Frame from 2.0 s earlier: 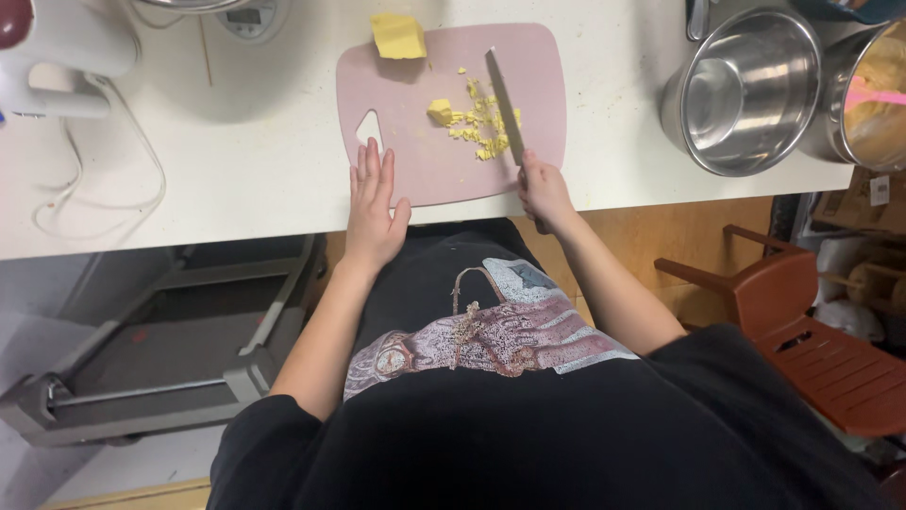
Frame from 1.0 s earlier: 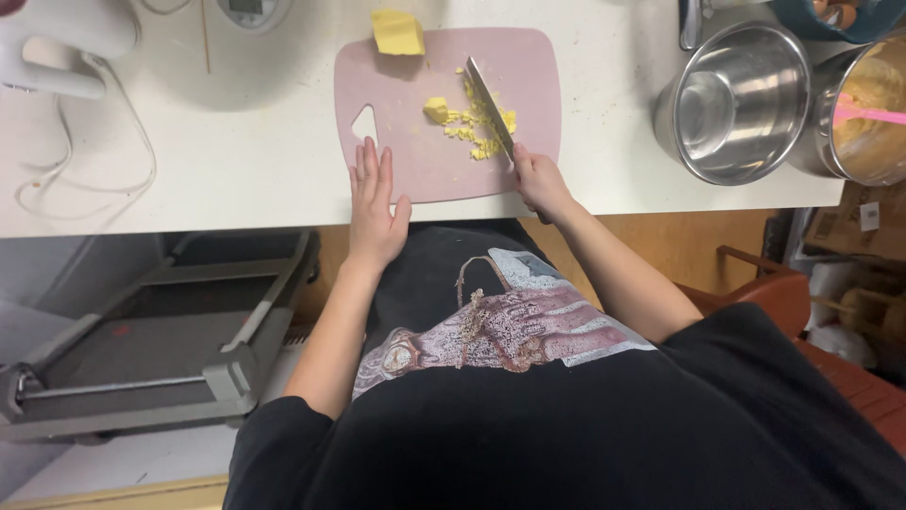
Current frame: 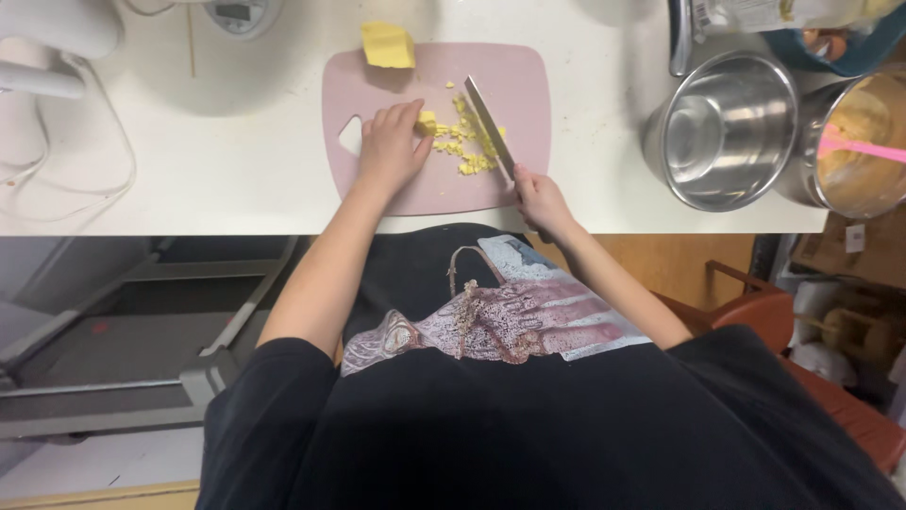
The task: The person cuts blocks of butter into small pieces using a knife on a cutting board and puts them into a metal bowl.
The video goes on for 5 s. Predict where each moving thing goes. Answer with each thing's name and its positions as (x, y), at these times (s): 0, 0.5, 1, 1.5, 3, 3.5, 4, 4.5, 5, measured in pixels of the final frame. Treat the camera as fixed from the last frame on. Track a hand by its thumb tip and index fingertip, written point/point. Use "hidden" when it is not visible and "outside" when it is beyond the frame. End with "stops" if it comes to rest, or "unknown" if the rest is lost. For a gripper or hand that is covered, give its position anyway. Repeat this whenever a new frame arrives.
kitchen knife with wooden handle: (503, 152) (508, 145) (446, 159) (443, 160) (440, 160) (444, 174) stops
small chunk of butter: (426, 123) (417, 149) (417, 166) stops
left hand: (431, 145)/(425, 105) (427, 160)/(417, 142) (406, 175)/(388, 145) (402, 192)/(400, 134) (406, 202)/(402, 141) (406, 207)/(397, 146) stops
right hand: (519, 168)/(521, 200) (528, 159)/(531, 194) (471, 173)/(485, 201) (461, 175)/(480, 188) (459, 174)/(478, 189) (463, 182)/(481, 199) (461, 182)/(479, 195) (456, 180)/(474, 191) (461, 181)/(483, 197)

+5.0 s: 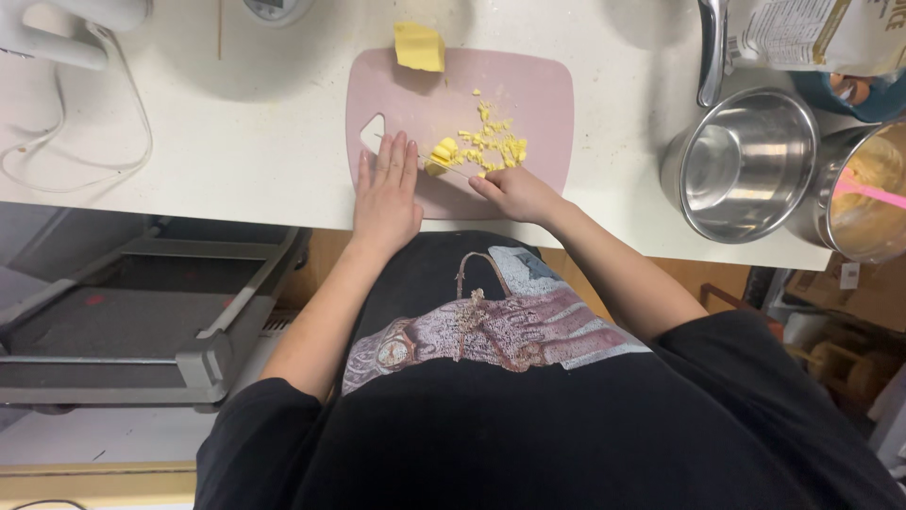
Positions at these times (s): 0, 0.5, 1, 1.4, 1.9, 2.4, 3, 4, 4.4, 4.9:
kitchen knife with wooden handle: (456, 173) (455, 173) (453, 178) (463, 169) (481, 138) (485, 142) (483, 148) (480, 146) (494, 138) (527, 151)
small chunk of butter: (437, 163) (437, 163) (437, 163) (437, 163) (437, 163) (437, 163) (437, 163) (437, 163) (437, 163) (424, 132)
left hand: (414, 203)/(409, 141) (418, 207)/(410, 146) (417, 217)/(410, 156) (420, 195)/(417, 135) (431, 190)/(431, 131) (438, 179)/(437, 122) (431, 183)/(436, 127) (428, 177)/(434, 124) (415, 184)/(397, 143) (452, 168)/(444, 164)
right hand: (473, 182)/(493, 200) (470, 184)/(489, 199) (468, 187)/(487, 203) (480, 177)/(492, 190) (497, 144)/(519, 151) (497, 147)/(519, 159) (500, 154)/(517, 164) (495, 154)/(512, 167) (509, 148)/(524, 179) (544, 164)/(550, 200)

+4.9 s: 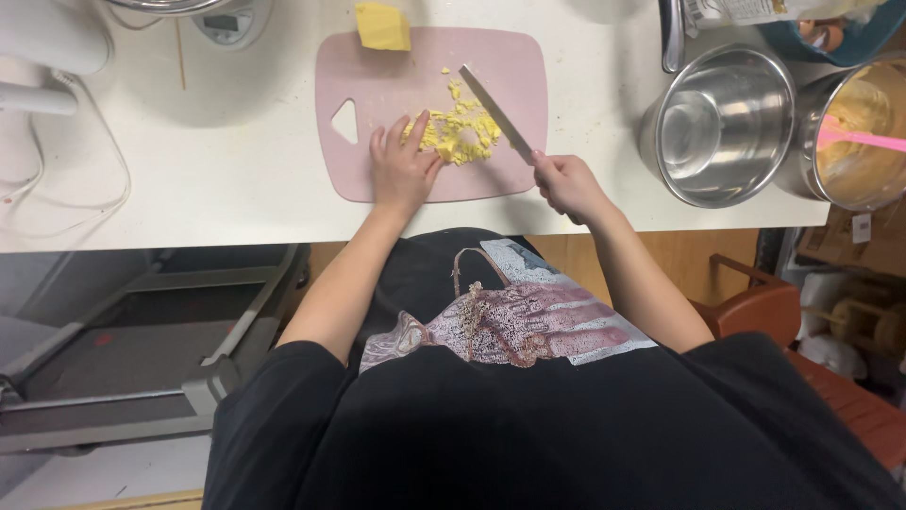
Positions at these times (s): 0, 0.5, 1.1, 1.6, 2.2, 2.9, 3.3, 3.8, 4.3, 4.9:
kitchen knife with wooden handle: (517, 140) (464, 138) (468, 139) (469, 144) (464, 138) (471, 137) (471, 139) (459, 143) (456, 139) (463, 121)
left hand: (443, 164)/(435, 161) (432, 166)/(447, 119) (431, 144)/(452, 104) (438, 149)/(451, 109) (431, 148)/(444, 105) (436, 146)/(443, 103) (429, 146)/(443, 100) (418, 152)/(431, 102) (386, 199)/(400, 142) (439, 195)/(421, 139)
right hand: (536, 151)/(545, 187) (484, 162)/(490, 195) (484, 156)/(490, 181) (483, 164)/(492, 182) (480, 154)/(489, 177) (485, 151)/(497, 170) (485, 150)/(494, 182) (477, 161)/(489, 194) (465, 154)/(493, 156) (471, 121)/(502, 122)

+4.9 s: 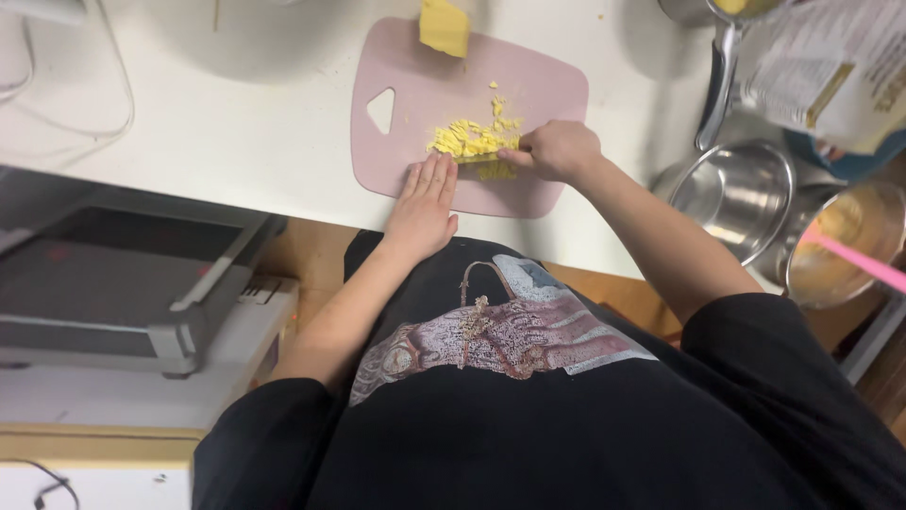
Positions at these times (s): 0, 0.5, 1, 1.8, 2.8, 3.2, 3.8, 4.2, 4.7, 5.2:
kitchen knife with wooden handle: (491, 153) (492, 147) (495, 144) (498, 146) (496, 152) (498, 153) (494, 148) (531, 148) (506, 178) (442, 173)
pile of chopped butter: (477, 143) (477, 143) (477, 143) (477, 143) (477, 143) (477, 143) (477, 143) (477, 143) (467, 144) (443, 137)
left hand: (453, 218)/(449, 162) (464, 210)/(451, 156) (471, 204)/(455, 146) (475, 207)/(455, 146) (475, 206)/(454, 149) (472, 206)/(457, 146) (467, 203)/(457, 139) (450, 176)/(427, 115) (452, 127)/(439, 80) (448, 126)/(446, 86)
right hand: (500, 156)/(526, 161) (502, 146)/(529, 153) (506, 143)/(528, 151) (503, 145)/(526, 155) (506, 150)/(524, 163) (510, 154)/(532, 166) (506, 150)/(525, 165) (551, 153)/(556, 191) (521, 190)/(495, 222) (456, 179)/(431, 215)

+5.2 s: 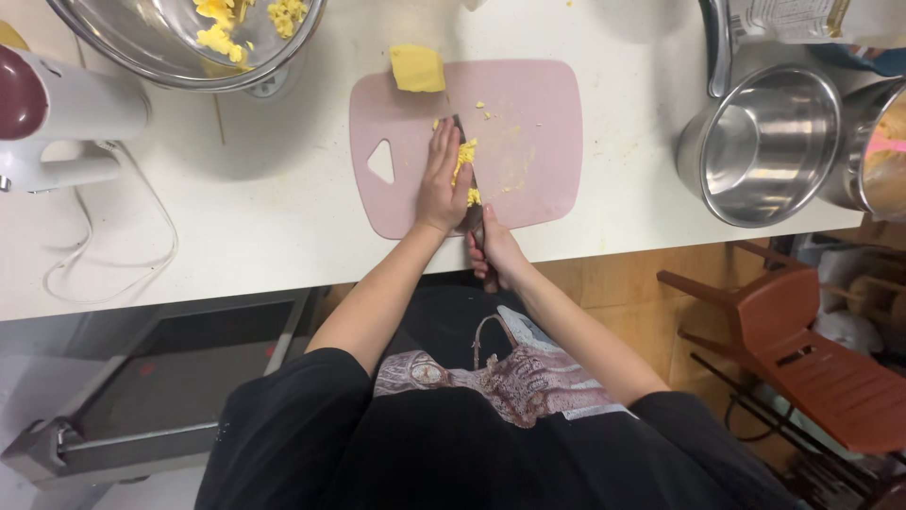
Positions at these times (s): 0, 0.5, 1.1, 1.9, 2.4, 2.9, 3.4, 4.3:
kitchen knife with wooden handle: (473, 203) (390, 110) (289, 82) (494, 149) (504, 154) (467, 151) (438, 188) (444, 190)
pile of chopped butter: (464, 163) (344, 57) outside (190, 9) stops
left hand: (467, 162)/(455, 125) (380, 93)/outside outside unknown
right hand: (488, 204)/(473, 244) (412, 105)/(398, 162) (313, 63)/(324, 118) (516, 153)/(496, 190) (509, 163)/(501, 190) (477, 165)/(478, 182) (457, 205)/(454, 219) (452, 208)/(450, 227)

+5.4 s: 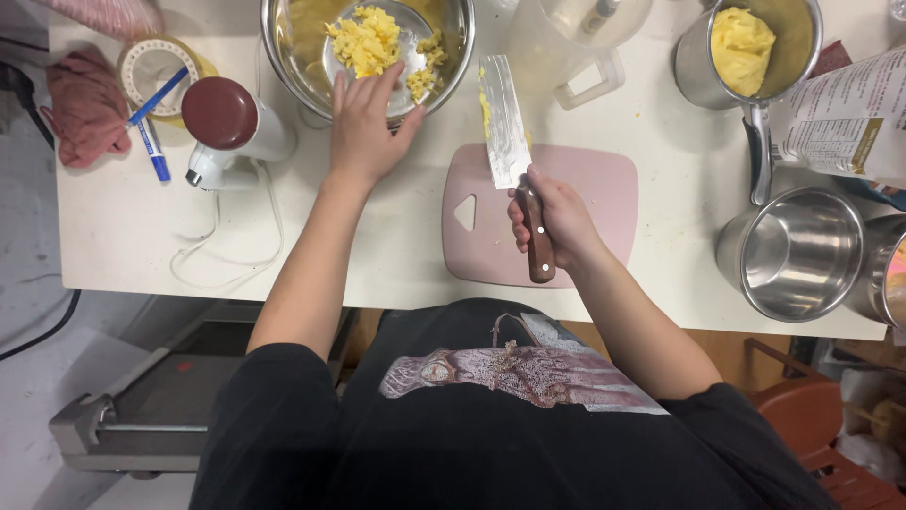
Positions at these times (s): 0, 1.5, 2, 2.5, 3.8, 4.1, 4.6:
kitchen knife with wooden handle: (515, 167) (477, 148) (569, 221) (577, 245) (602, 263) (597, 260) (559, 245)
large block of butter: (514, 147) (514, 147) (514, 147) (514, 147) (514, 201) stops
right hand: (536, 167)/(514, 195) (503, 143)/(492, 178) (587, 223)/(569, 245) (590, 249)/(576, 268) (590, 285)/(593, 301) (580, 285)/(581, 296) (576, 258)/(562, 289)

